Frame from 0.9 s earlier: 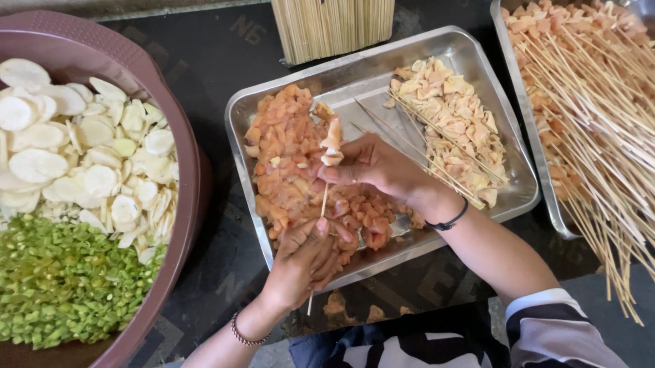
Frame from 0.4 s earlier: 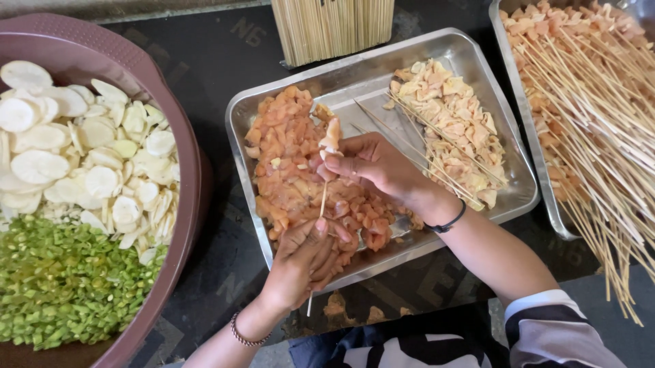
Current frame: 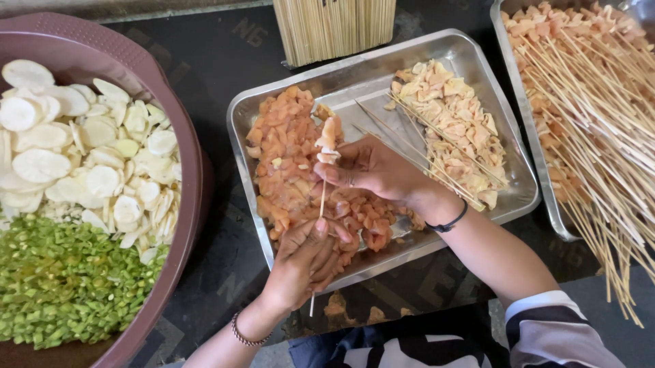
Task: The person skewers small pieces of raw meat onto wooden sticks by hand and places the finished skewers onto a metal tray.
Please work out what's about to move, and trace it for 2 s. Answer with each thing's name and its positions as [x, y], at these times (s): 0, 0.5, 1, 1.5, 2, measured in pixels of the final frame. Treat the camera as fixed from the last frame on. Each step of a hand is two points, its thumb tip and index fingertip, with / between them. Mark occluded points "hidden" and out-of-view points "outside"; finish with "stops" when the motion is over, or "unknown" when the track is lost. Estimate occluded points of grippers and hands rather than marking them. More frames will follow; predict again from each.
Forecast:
left hand: [318, 219]/[348, 240] [314, 218]/[345, 221] stops
right hand: [330, 176]/[314, 175] [361, 150]/[320, 139] [343, 146]/[328, 146] [361, 130]/[329, 134] [361, 133]/[344, 101]

